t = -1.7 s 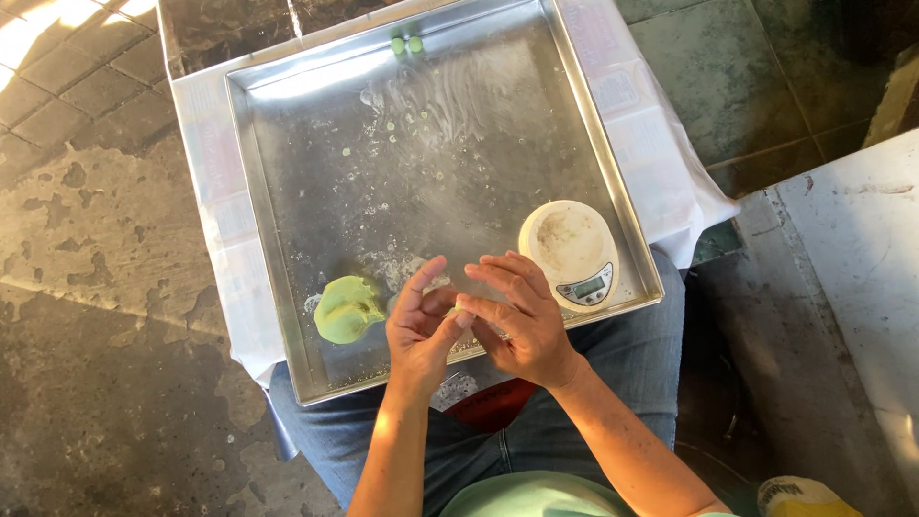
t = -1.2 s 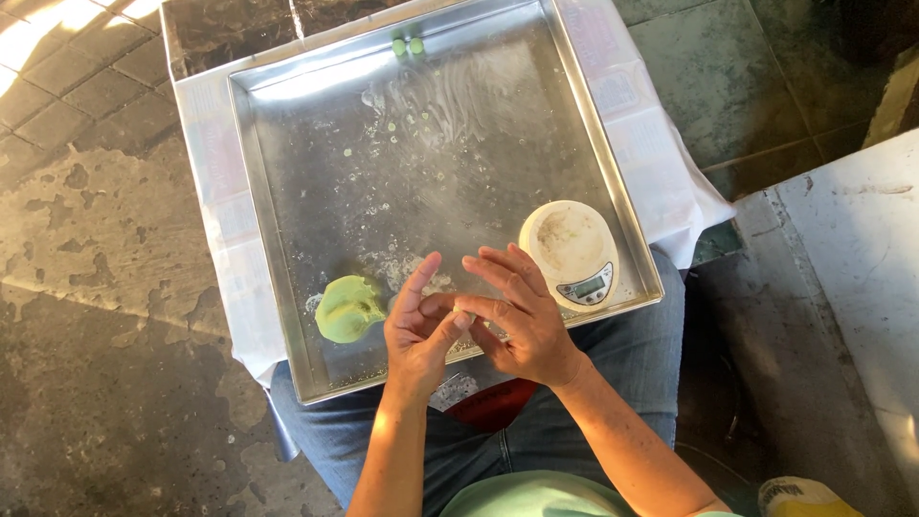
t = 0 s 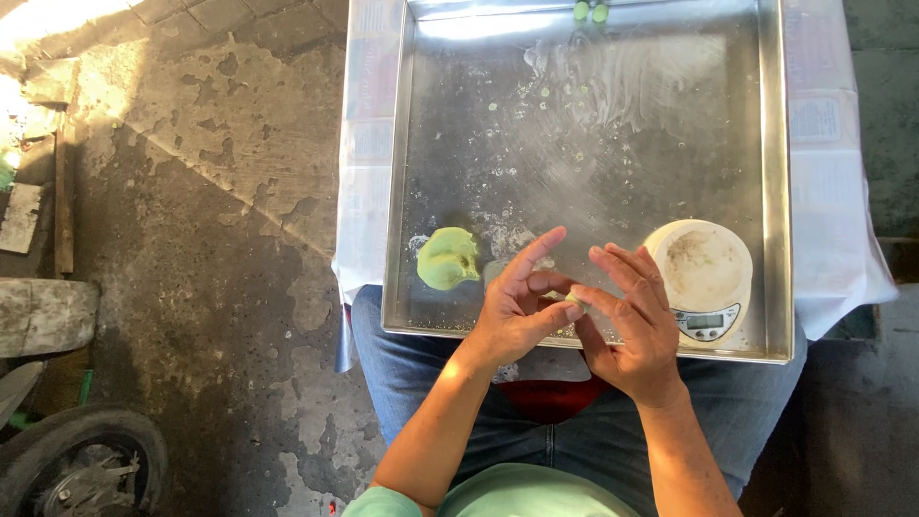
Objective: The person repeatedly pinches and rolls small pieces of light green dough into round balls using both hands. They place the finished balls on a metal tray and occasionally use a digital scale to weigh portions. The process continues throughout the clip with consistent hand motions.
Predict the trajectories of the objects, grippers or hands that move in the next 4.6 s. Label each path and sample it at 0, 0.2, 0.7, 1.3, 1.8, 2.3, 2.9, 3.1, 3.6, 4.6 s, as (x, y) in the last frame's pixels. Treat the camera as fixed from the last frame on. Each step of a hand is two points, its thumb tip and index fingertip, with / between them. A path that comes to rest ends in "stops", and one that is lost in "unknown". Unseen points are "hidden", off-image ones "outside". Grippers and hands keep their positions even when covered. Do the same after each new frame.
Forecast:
small piece of light green dough: (572, 299) (577, 300) (574, 304) (575, 298) (577, 301) (583, 291) (583, 288) (584, 293) (555, 315) hidden
left hand: (582, 314)/(561, 233) (580, 314)/(562, 233) (584, 316)/(565, 235) (579, 309)/(566, 240) (578, 310)/(575, 268) (580, 301)/(581, 277) (575, 295)/(582, 271) (577, 295)/(582, 280) (540, 269)/(558, 227) (524, 334)/(562, 259)
right hand: (565, 303)/(571, 292) (560, 308)/(574, 288) (566, 309)/(571, 296) (563, 305)/(578, 286) (567, 302)/(580, 293) (587, 302)/(597, 291) (587, 297)/(598, 289) (580, 299)/(597, 284) (569, 322)/(566, 309) (564, 363)/(577, 239)

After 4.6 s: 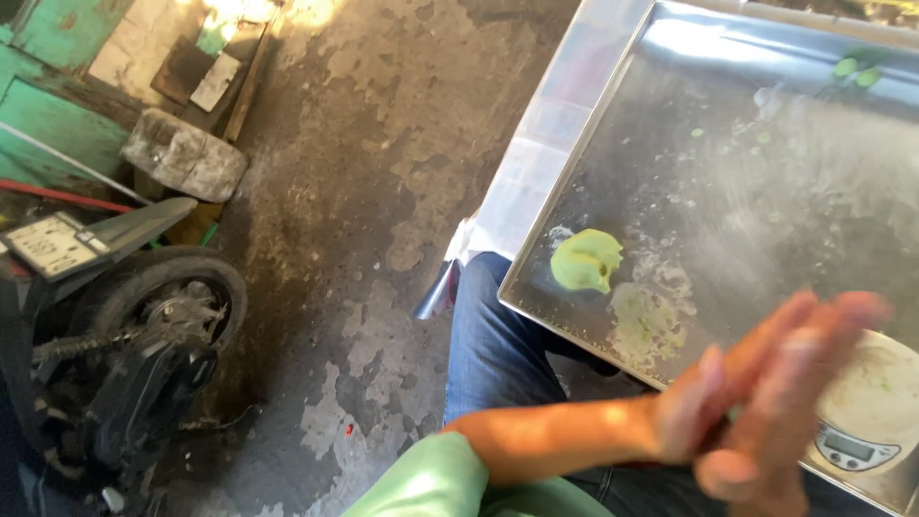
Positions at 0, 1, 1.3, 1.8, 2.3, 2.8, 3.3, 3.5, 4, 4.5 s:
left hand: (716, 362)/(804, 308) (646, 283)/(752, 253) (644, 281)/(752, 253) (662, 306)/(783, 299) (696, 326)/(825, 310) (716, 308)/(843, 296) (683, 301)/(815, 291) (704, 311)/(838, 301) (638, 277)/(747, 262) (652, 287)/(768, 277)
right hand: (728, 411)/(789, 296) (617, 467)/(682, 340) (612, 456)/(690, 314) (685, 441)/(776, 324) (638, 439)/(697, 317) (633, 435)/(697, 302) (633, 423)/(728, 289) (693, 427)/(776, 310) (628, 435)/(682, 322) (663, 411)/(737, 309)

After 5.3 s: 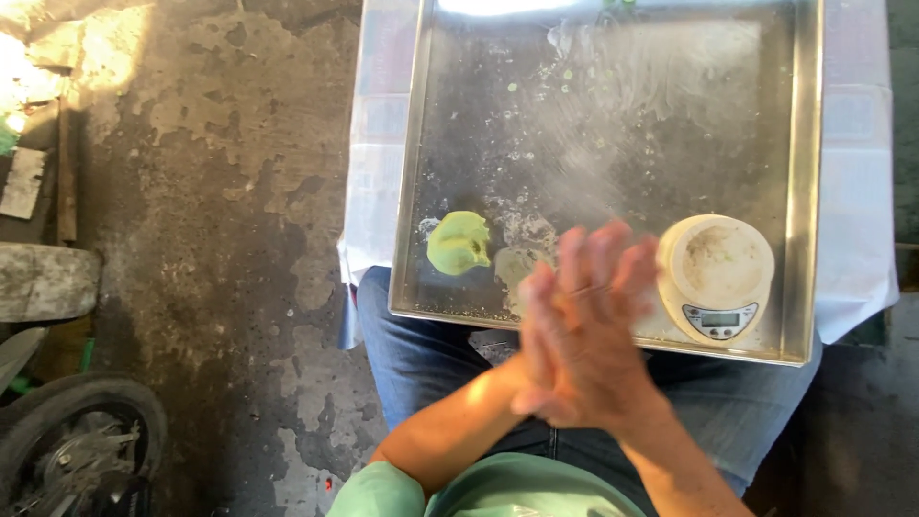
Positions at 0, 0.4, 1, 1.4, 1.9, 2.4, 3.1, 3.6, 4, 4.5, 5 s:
small piece of light green dough: hidden hidden hidden hidden hidden (528, 250) (584, 277) (588, 215) (595, 223) (595, 218) (596, 247)
left hand: (515, 274)/(600, 225) (531, 286)/(631, 249) (536, 287)/(628, 248) (503, 269)/(599, 230) (502, 385)/(509, 270) (464, 203)/(541, 170) (604, 290)/(607, 262) (591, 223)/(592, 223) (591, 230)/(599, 225) (587, 222)/(601, 201) (576, 246)/(582, 228)
right hand: (521, 406)/(531, 281) (537, 382)/(558, 259) (541, 384)/(556, 259) (534, 381)/(556, 267) (507, 383)/(513, 268) (606, 273)/(612, 249) (580, 279)/(604, 250) (611, 230)/(605, 217) (606, 228)/(605, 222) (594, 231)/(602, 220) (597, 259)/(592, 241)

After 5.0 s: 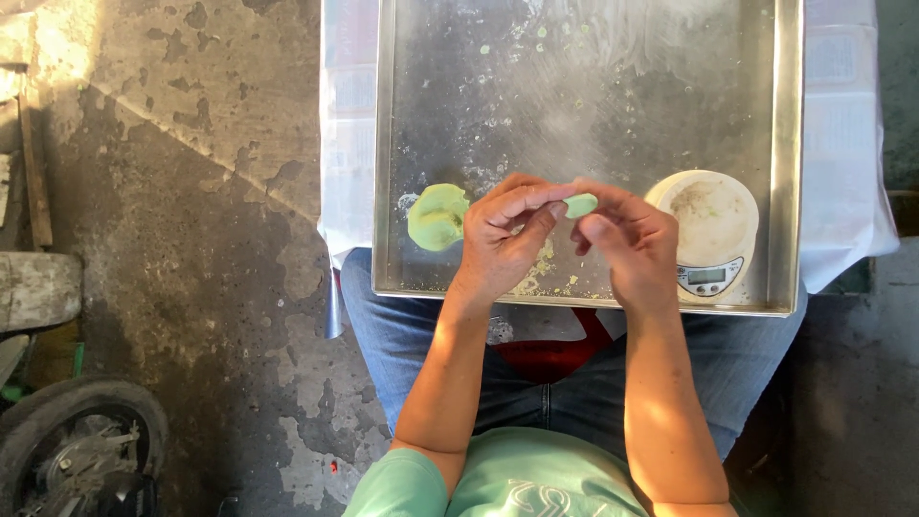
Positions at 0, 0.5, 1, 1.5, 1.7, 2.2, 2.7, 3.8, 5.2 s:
left hand: (560, 205)/(566, 186) (568, 214)/(566, 189) (575, 214)/(575, 195) (571, 216)/(575, 203) (584, 222)/(578, 195) (575, 210)/(572, 183) (577, 215)/(577, 194) stops

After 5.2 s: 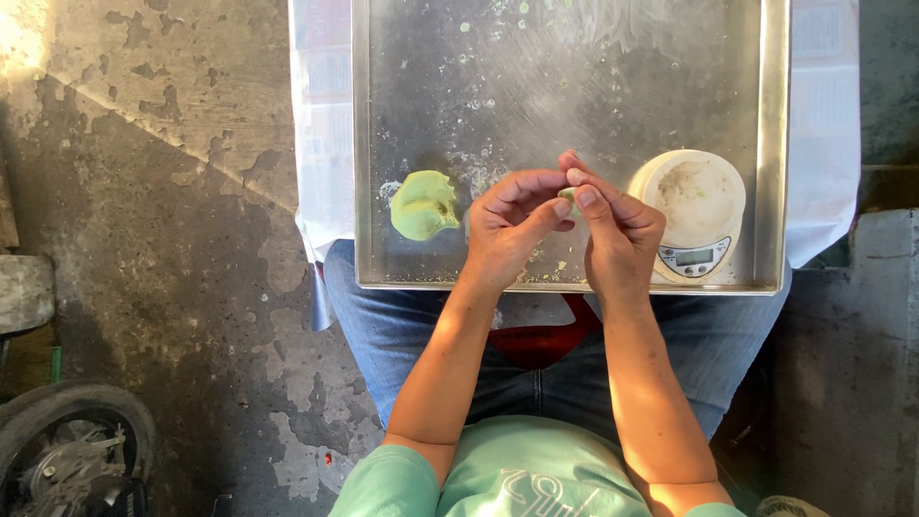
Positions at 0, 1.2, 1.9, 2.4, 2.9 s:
left hand: (566, 202)/(562, 174) (562, 205)/(566, 189) (557, 207)/(564, 165) (553, 206)/(560, 155) (553, 208)/(557, 157)
right hand: (577, 189)/(575, 171) (557, 217)/(562, 207) (569, 205)/(582, 197) (574, 203)/(590, 197) (563, 208)/(581, 201)

